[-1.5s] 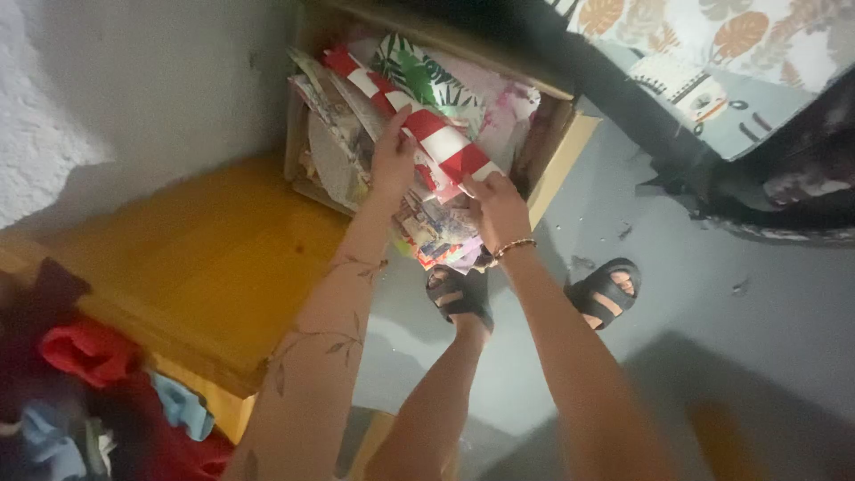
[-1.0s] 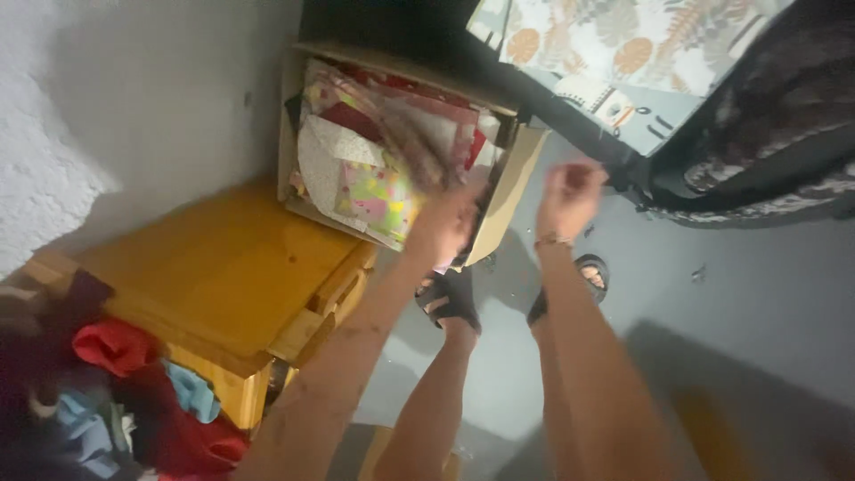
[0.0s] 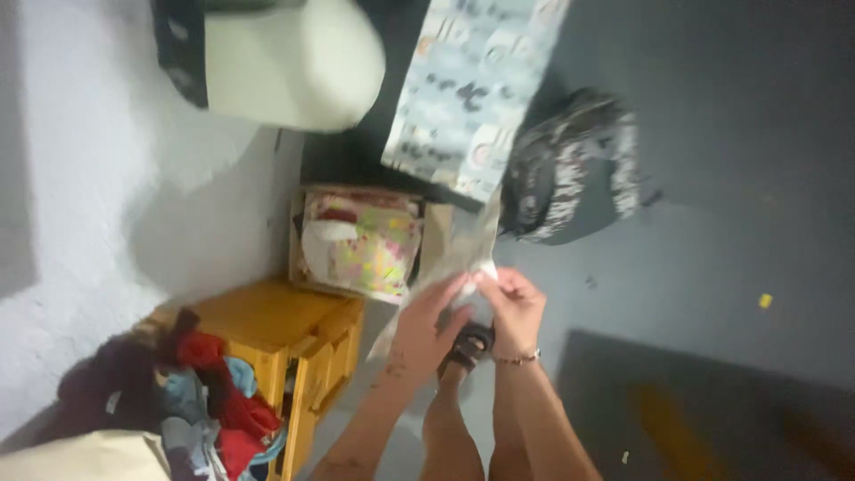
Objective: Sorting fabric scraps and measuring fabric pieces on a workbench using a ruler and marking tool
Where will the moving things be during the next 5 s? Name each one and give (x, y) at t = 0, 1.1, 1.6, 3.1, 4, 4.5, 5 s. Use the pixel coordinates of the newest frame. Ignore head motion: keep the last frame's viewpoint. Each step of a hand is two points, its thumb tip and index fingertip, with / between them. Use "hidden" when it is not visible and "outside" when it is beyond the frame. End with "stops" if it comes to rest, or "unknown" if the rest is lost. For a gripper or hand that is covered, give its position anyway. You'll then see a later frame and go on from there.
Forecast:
small leaf-print fabric square: (452, 274) outside outside outside stops
stack of colorful fabric scraps: (363, 243) (363, 243) (363, 243) (363, 243) (357, 229) (340, 230) (349, 240)
left hand: (469, 310)/(467, 275) outside outside outside (390, 235)/(391, 234) (364, 213)/(367, 193) (367, 237)/(362, 224)
right hand: (478, 278)/(484, 276) outside outside outside (408, 229)/(408, 213) (390, 231)/(391, 226) (378, 209)/(392, 200)

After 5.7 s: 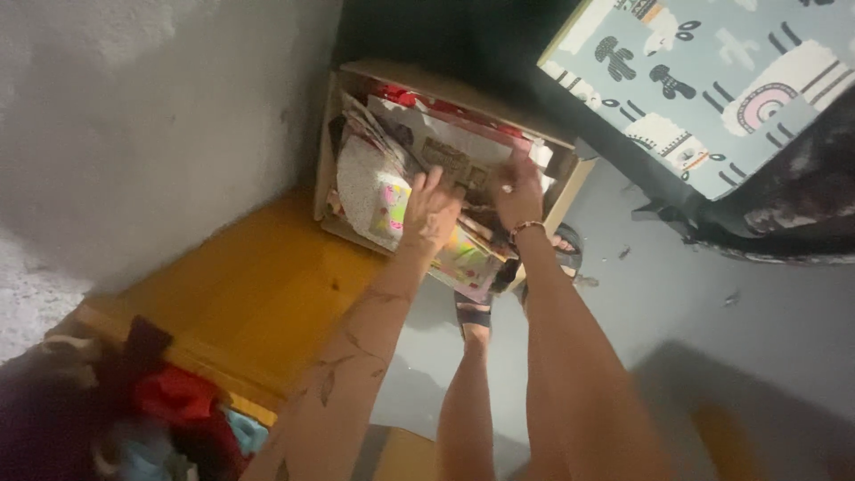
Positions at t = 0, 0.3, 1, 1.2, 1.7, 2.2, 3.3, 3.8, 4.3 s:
large pale leaf-print fabric: hidden (450, 135) (396, 188) (413, 242) outside hidden outside outside outside
stack of colorful fabric scraps: (414, 207) (411, 201) (373, 211) (358, 228) (443, 185) stops
left hand: (457, 202)/(457, 200) (463, 194)/(463, 186) (430, 235)/(423, 226) (446, 260)/(442, 248) (582, 466)/(595, 428) unknown
right hand: (493, 174)/(504, 158) (477, 159)/(495, 153) (446, 251)/(447, 241) (459, 290)/(453, 286) outside unknown

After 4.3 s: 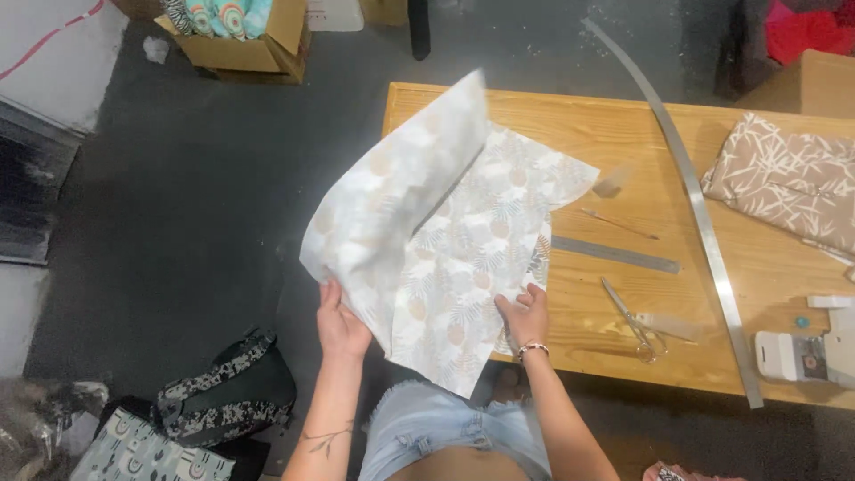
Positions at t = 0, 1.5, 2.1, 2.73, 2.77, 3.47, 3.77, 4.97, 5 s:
large pale leaf-print fabric: (421, 247) (466, 255) (490, 255) (364, 196) stops
black-and-white floral fabric: hidden hidden hidden outside outside outside outside (440, 335) (435, 340)
left hand: (331, 277)/(328, 260) (348, 347)/(337, 359) (375, 335)/(347, 311) (582, 371)/(598, 362) (587, 374)/(604, 367) unknown
right hand: (496, 299)/(531, 288) (568, 284)/(579, 278) (579, 284)/(595, 266) outside outside outside outside (486, 294)/(488, 271) (485, 278)/(484, 256)

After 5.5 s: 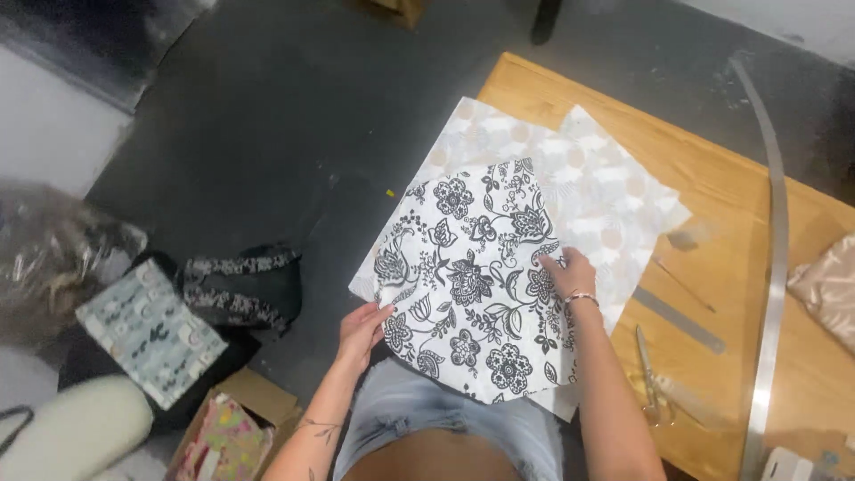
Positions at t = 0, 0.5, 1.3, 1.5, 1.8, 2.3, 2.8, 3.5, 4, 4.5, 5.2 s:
small leaf-print fabric square: hidden hidden hidden hidden hidden hidden hidden hidden (505, 270) (715, 262) (486, 265)
large pale leaf-print fabric: (488, 144) (488, 144) (488, 144) (488, 144) (488, 144) (488, 144) (488, 144) (540, 148) (504, 206) (523, 136) (482, 162)
black-and-white floral fabric: (470, 281) (494, 258) (491, 260) (489, 262) (487, 260) (489, 261) (488, 256) (494, 251) (440, 193) (488, 251) (501, 191)
left hand: (391, 309)/(378, 307) (448, 341)/(440, 340) (452, 344)/(439, 348) (449, 344)/(440, 349) (449, 345)/(441, 350) (449, 346)/(440, 349) (447, 347)/(431, 354) (569, 290)/(571, 247) (494, 246)/(512, 210) (598, 300)/(597, 273) (427, 311)/(419, 317)
right hand: (534, 254)/(555, 249) (538, 181)/(542, 173) (523, 186)/(528, 181) (521, 186)/(528, 181) (519, 185)/(528, 180) (520, 184)/(528, 179) (621, 258)/(633, 252) (608, 252)/(600, 228) (564, 273)/(564, 267) (830, 262)/(755, 244) (548, 272)/(556, 271)

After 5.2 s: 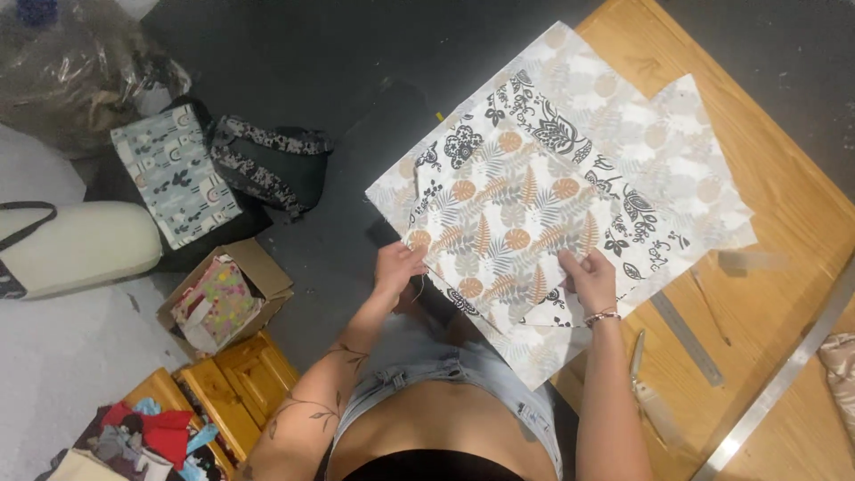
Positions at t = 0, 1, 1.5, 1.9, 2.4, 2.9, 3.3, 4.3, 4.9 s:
small leaf-print fabric square: (505, 227) (386, 222) (246, 293) (201, 281) (201, 281) (201, 281) (201, 281) hidden hidden
black-and-white floral fabric: (554, 144) (554, 144) (554, 144) (554, 144) (554, 144) (521, 208) (505, 211) (510, 232) (501, 234)
left hand: (424, 247)/(416, 250) (293, 287)/(293, 296) (171, 342)/(182, 342) (204, 361)/(210, 351) (322, 272)/(329, 268) (431, 140)/(429, 132) (454, 119)/(447, 115) (483, 114)/(475, 109) (470, 109)/(467, 105)
right hand: (562, 256)/(570, 259) (377, 234)/(381, 216) (242, 297)/(247, 286) (224, 301)/(228, 293) (351, 261)/(352, 249) (607, 306)/(614, 305) (605, 277)/(619, 283) (632, 270)/(645, 282) (625, 275)/(634, 283)

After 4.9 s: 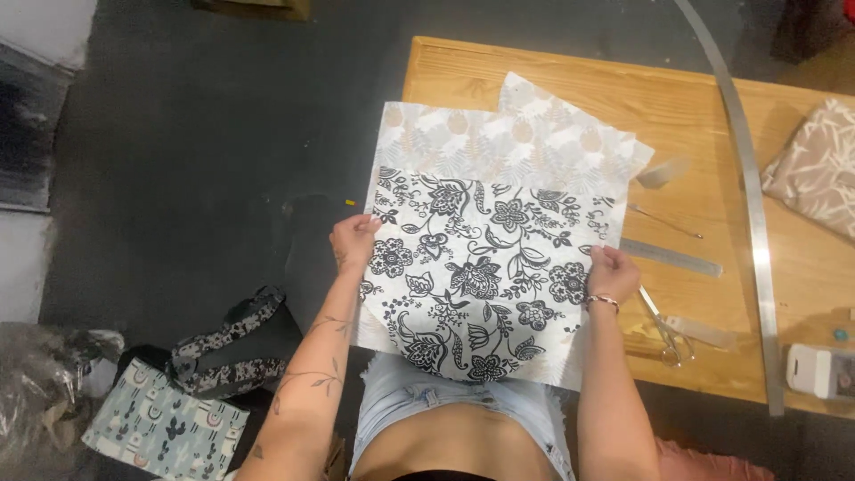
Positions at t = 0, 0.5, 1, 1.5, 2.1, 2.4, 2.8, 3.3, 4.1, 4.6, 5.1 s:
black-and-white floral fabric: (476, 277) (482, 276) (485, 273) (486, 272) (492, 264) (491, 266) (488, 267) (468, 269) (465, 259) (469, 256) (492, 256)
left hand: (377, 220)/(372, 218) (404, 201)/(412, 173) (411, 196)/(432, 172) (414, 195)/(433, 172) (435, 217)/(435, 205) (404, 205)/(396, 182) (398, 201)/(387, 170) (376, 181)/(369, 181) (387, 192)/(372, 186) (386, 195)/(378, 188) (386, 195)/(386, 184)
right hand: (594, 247)/(605, 248) (583, 229)/(609, 198) (573, 222)/(583, 204) (580, 203)/(579, 202) (535, 239)/(538, 212) (577, 228)/(597, 212) (582, 228)/(604, 216) (583, 214)/(598, 214) (586, 208)/(600, 214) (582, 202)/(601, 214) (599, 214)/(607, 219)

